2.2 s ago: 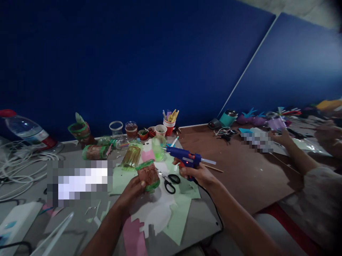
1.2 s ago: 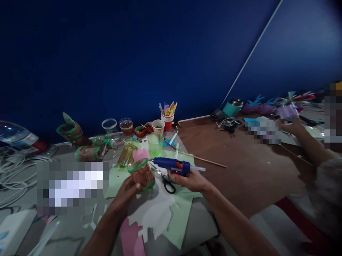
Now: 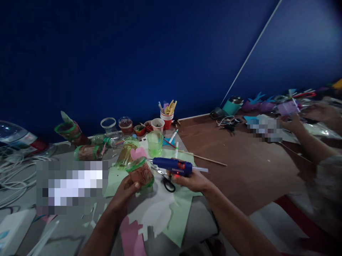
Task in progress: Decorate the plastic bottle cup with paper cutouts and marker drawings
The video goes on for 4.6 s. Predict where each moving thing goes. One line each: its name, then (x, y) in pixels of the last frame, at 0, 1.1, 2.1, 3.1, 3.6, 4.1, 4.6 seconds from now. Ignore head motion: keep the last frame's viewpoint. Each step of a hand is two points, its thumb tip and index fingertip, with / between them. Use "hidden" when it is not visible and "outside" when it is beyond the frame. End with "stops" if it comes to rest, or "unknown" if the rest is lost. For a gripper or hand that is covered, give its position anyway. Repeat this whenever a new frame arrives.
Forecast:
brown bottle cup with green trim and pink ears: (141, 175) (143, 177) (144, 178) (145, 179) (146, 180) (143, 178) (140, 177)
blue hot glue gun: (175, 167) (187, 151) (193, 160) stops
left hand: (141, 181)/(145, 171) (142, 185)/(148, 174) (143, 185)/(149, 172) (144, 186)/(150, 178) (145, 186)/(151, 180) (140, 184)/(147, 177) (134, 182)/(143, 178)
right hand: (170, 177)/(170, 173) (189, 158)/(190, 152) (156, 172)/(150, 159) (158, 173)/(150, 163) (159, 173)/(149, 163) (164, 163)/(161, 158) (165, 158)/(167, 169)

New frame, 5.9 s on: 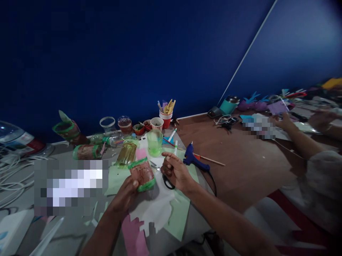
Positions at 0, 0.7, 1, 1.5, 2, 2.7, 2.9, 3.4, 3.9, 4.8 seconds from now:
brown bottle cup with green trim and pink ears: (142, 174) (145, 176) (141, 171) (131, 164) (127, 166) (136, 169) (143, 169) (144, 169) (142, 167) (146, 169)
left hand: (138, 179)/(146, 175) (142, 182)/(148, 175) (139, 176)/(143, 172) (126, 167)/(143, 164) (117, 169)/(137, 160) (129, 174)/(144, 166) (145, 174)/(146, 166) (148, 178)/(145, 170) (143, 173)/(145, 163) (148, 177)/(148, 164)
right hand: (166, 158)/(165, 155) (164, 159)/(164, 158) (164, 163)/(164, 161) (153, 176)/(149, 177) (161, 167)/(157, 162) (156, 169)/(152, 172) (163, 161)/(162, 164) (156, 172)/(155, 176) (156, 172)/(155, 175) (156, 176)/(153, 178)

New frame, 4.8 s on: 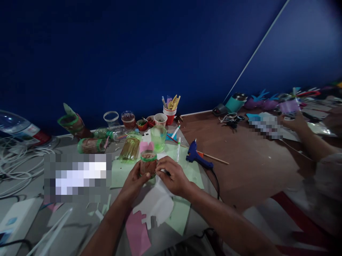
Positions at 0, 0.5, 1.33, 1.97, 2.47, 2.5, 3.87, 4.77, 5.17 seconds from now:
brown bottle cup with green trim and pink ears: (149, 164) (149, 163) (139, 160) stops
blue hot glue gun: (196, 156) (196, 156) (196, 156) (195, 155) (199, 150) (201, 148) (167, 169) stops
left hand: (151, 172)/(151, 159) (152, 173)/(152, 160) (142, 166)/(142, 156) (142, 168)/(142, 157) (142, 167)/(143, 157) (143, 167)/(143, 157) (146, 166)/(144, 159) stops
right hand: (159, 171)/(156, 173) (157, 171)/(155, 175) (163, 168)/(154, 167) (201, 164)/(202, 155) (203, 157)/(201, 148) (203, 157)/(201, 148) (162, 177)/(169, 176) stops

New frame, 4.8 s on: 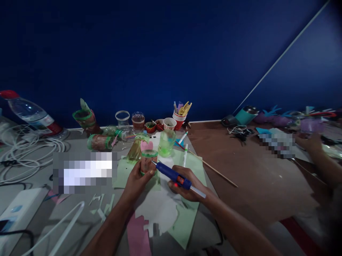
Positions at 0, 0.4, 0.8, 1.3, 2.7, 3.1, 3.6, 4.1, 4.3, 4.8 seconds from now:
blue hot glue gun: (174, 176) (174, 177) (174, 175) (175, 175) (209, 170) (209, 169) (214, 172) stops
left hand: (154, 169)/(152, 161) (155, 170)/(152, 163) (154, 170)/(152, 161) (152, 169)/(151, 160) (152, 169)/(151, 157) (152, 169)/(150, 157) (152, 170)/(150, 159) (153, 170)/(151, 160) (153, 170)/(151, 159) (159, 174)/(155, 163)
right hand: (170, 183)/(178, 184) (169, 183)/(176, 184) (170, 182)/(177, 184) (170, 184)/(171, 179) (214, 178)/(211, 170) (215, 173)/(208, 164) (160, 184)/(159, 184) (160, 184)/(161, 185) (167, 176)/(165, 179) (165, 168)/(165, 171)

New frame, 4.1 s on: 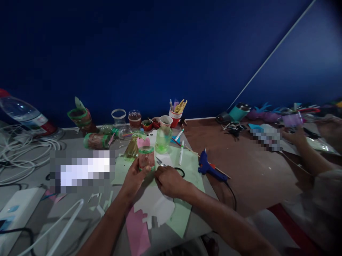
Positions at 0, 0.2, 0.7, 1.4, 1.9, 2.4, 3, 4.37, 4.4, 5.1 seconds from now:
brown bottle cup with green trim and pink ears: (146, 159) (147, 159) (151, 162) (152, 162) (153, 162) (152, 162) (134, 152) (142, 156) (142, 156) (146, 158)
left hand: (151, 165)/(148, 157) (151, 166)/(148, 156) (156, 170)/(152, 159) (157, 172)/(149, 158) (158, 172)/(150, 158) (157, 171)/(149, 158) (138, 160)/(134, 150) (148, 164)/(145, 154) (148, 164)/(145, 154) (152, 166)/(148, 160)
right hand: (158, 179)/(158, 180) (164, 171)/(162, 174) (162, 164)/(162, 166) (160, 163)/(161, 167) (159, 164)/(161, 167) (160, 163)/(164, 165) (171, 155)/(176, 159) (167, 159)/(168, 162) (168, 159)/(168, 161) (171, 166)/(165, 159)

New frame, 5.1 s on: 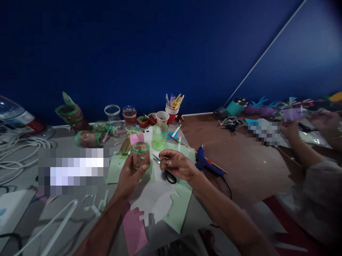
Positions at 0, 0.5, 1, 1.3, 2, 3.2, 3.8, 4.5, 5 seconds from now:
left hand: (147, 163)/(144, 158) (147, 164)/(143, 154) (146, 163)/(142, 153) (149, 165)/(143, 154) (147, 165)/(141, 153) (145, 166)/(141, 157) (143, 166)/(133, 159) (163, 182)/(162, 175) (165, 181)/(168, 183)
right hand: (167, 163)/(161, 156) (168, 163)/(166, 162) (171, 162)/(165, 163) (168, 153)/(165, 153) (161, 160)/(162, 164) (167, 163)/(162, 163) (166, 160)/(163, 162) (161, 162)/(160, 167) (162, 162)/(162, 169)

